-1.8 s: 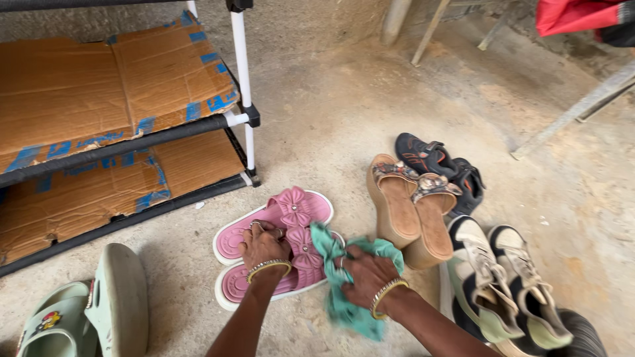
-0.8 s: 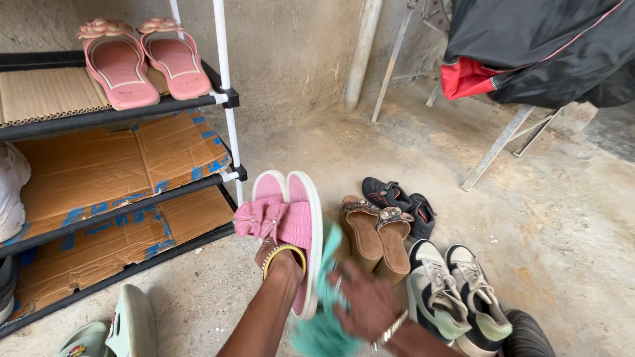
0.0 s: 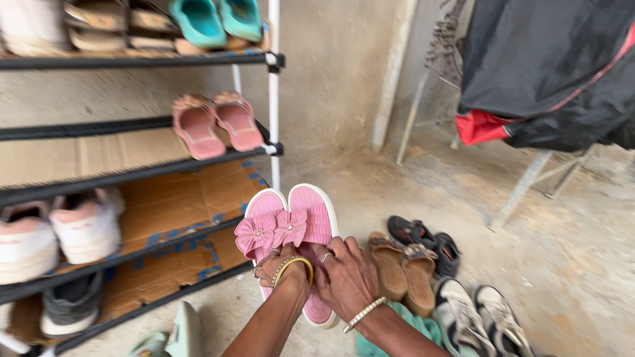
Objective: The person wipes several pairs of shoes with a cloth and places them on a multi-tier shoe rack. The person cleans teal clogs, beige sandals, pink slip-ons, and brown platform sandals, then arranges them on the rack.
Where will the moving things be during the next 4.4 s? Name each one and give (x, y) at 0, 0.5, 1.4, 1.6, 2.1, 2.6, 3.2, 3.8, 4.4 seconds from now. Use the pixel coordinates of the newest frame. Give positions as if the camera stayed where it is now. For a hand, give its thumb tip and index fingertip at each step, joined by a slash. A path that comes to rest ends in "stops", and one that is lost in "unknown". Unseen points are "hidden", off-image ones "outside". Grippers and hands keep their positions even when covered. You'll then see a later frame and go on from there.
pink slide with bow: (264, 243) (219, 221) (168, 178) (165, 195) (170, 183) (205, 146) (214, 145) (209, 144) (209, 142)
pink slide with bow: (314, 250) (270, 205) (252, 172) (246, 192) (236, 183) (255, 142) (257, 141) (249, 137) (250, 136)
left hand: (301, 228)/(300, 236) (258, 208)/(243, 215) (217, 137)/(205, 161) (214, 163)/(206, 180) (200, 215)/(171, 180) (225, 185)/(201, 150) (234, 179)/(207, 151) (237, 179)/(228, 155) (240, 173)/(197, 145)
right hand: (320, 269)/(317, 248) (270, 234)/(264, 206) (235, 164)/(239, 171) (228, 183)/(235, 190) (204, 168)/(221, 177) (222, 125)/(233, 130) (232, 150)/(243, 127) (244, 168)/(245, 144) (245, 168)/(250, 144)

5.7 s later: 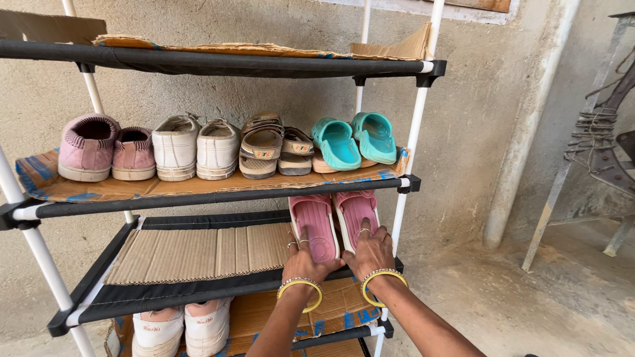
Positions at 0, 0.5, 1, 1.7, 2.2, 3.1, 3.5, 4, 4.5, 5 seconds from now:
pink slide with bow: (315, 226) (301, 225) (239, 232) (244, 232) (243, 233) (237, 231) (244, 229) (238, 232) (244, 230) (247, 230)
pink slide with bow: (359, 220) (349, 215) (285, 223) (284, 224) (282, 226) (278, 229) (282, 226) (275, 231) (280, 229) (283, 228)
left hand: (342, 265)/(301, 226) (318, 255)/(290, 240) (257, 257)/(226, 253) (261, 264)/(233, 262) (267, 265)/(233, 257) (259, 257)/(228, 248) (259, 261)/(244, 259) (268, 265)/(228, 253) (263, 268)/(238, 257) (263, 268)/(245, 251)
right hand: (345, 255)/(370, 218) (333, 242)/(353, 213) (268, 251)/(290, 240) (268, 259)/(289, 241) (266, 259)/(291, 237) (264, 255)/(290, 238) (274, 254)/(288, 238) (268, 264)/(285, 238) (270, 265)/(286, 243) (270, 264)/(288, 244)

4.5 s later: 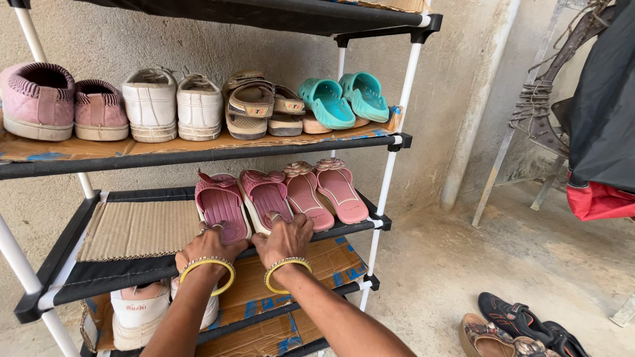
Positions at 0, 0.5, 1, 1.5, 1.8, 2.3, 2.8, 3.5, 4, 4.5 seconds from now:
brown platform sandal with jeweled strap: (483, 337) (483, 337) (483, 337) (483, 337) (483, 337) (483, 337) (483, 337) outside outside outside
brown platform sandal with jeweled strap: (531, 348) (531, 348) (531, 348) (531, 348) (531, 348) (531, 348) (531, 348) (531, 348) (531, 348) outside
left hand: (248, 242)/(219, 233) (248, 242)/(226, 227) (257, 239)/(205, 220) (264, 241)/(221, 214) (291, 250)/(267, 216) (393, 337)/(386, 295) outside/(448, 329) outside/(399, 337) outside outside
right hand: (257, 238)/(272, 215) (257, 237)/(274, 217) (267, 239)/(285, 210) (326, 220)/(341, 200) (342, 230)/(342, 211) (419, 324)/(415, 300) outside outside outside outside

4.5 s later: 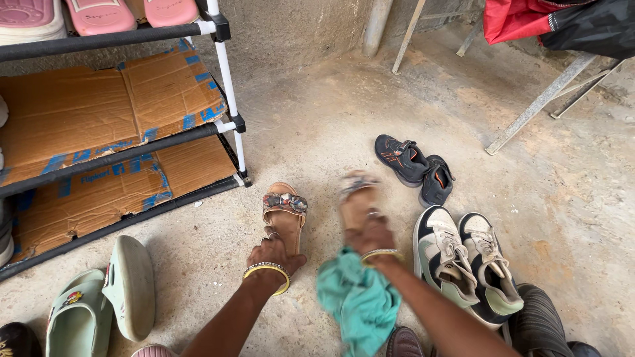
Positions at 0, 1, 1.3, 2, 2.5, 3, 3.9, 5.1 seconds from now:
teal cloth: (359, 299) (368, 260) (324, 247) (338, 243) (340, 251) (344, 249) (346, 251) (352, 259)
brown platform sandal with jeweled strap: (360, 208) (316, 218) (316, 218) (316, 218) (316, 218) (316, 218) (320, 224) (317, 228)
left hand: (306, 261)/(275, 247) (299, 255)/(267, 232) (289, 238)/(265, 213) (302, 241)/(276, 212) (301, 241)/(280, 211) (299, 235)/(283, 202) (300, 245)/(291, 209) (307, 241)/(295, 227)
right hand: (347, 233)/(368, 219) (376, 235)/(389, 225) (308, 259)/(298, 236) (330, 234)/(337, 224) (312, 234)/(314, 232) (302, 230)/(309, 213) (313, 220)/(315, 217) (366, 239)/(354, 226)

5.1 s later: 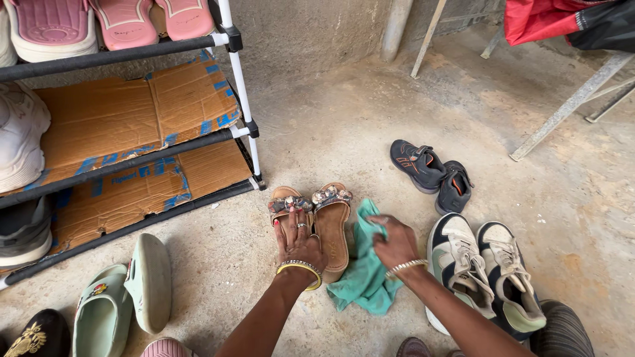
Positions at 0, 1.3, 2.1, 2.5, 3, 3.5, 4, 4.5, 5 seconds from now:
teal cloth: (365, 266) (391, 242) (391, 257) (380, 251) (378, 243) (382, 260) (376, 257) (379, 254) (381, 258)
left hand: (323, 246)/(312, 231) (339, 276)/(306, 226) (342, 264)/(310, 219) (341, 263)/(308, 222) (339, 263)/(309, 218) (342, 270)/(316, 219) (342, 269)/(314, 220) (342, 271)/(317, 217) (340, 271)/(309, 215)
right hand: (383, 246)/(372, 232) (387, 194)/(390, 170) (387, 216)/(379, 211) (358, 210)/(342, 201) (360, 202)/(347, 186) (379, 222)/(379, 216) (346, 240)/(336, 226) (369, 213)/(362, 196) (381, 221)/(375, 207)

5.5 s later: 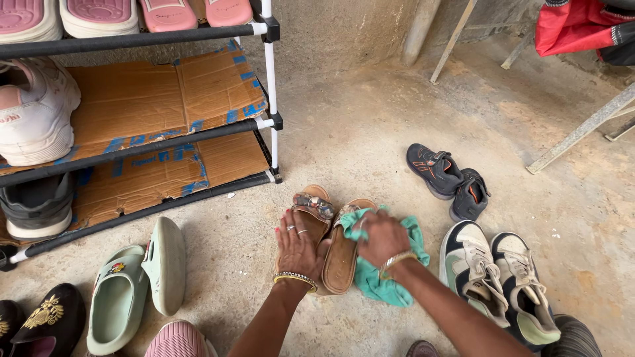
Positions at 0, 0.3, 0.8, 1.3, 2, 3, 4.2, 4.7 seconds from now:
teal cloth: (387, 258) (372, 251) (373, 250) (366, 248) (366, 250) (374, 255) (367, 266) (370, 260)
brown platform sandal with jeweled strap: (308, 230) (307, 231) (308, 228) (308, 225) (308, 228) (309, 229) (309, 228) (287, 236)
left hand: (332, 243)/(293, 210) (314, 251)/(288, 215) (314, 250)/(290, 213) (319, 247)/(296, 224) (317, 256)/(293, 226) (310, 291)/(279, 231) (316, 252)/(295, 227) (281, 269)/(268, 236)
right hand: (366, 240)/(356, 233) (328, 207)/(315, 189) (337, 241)/(331, 234) (310, 230)/(291, 212) (327, 221)/(306, 202) (300, 244)/(301, 218) (351, 299)/(342, 313) (383, 237)/(365, 226)

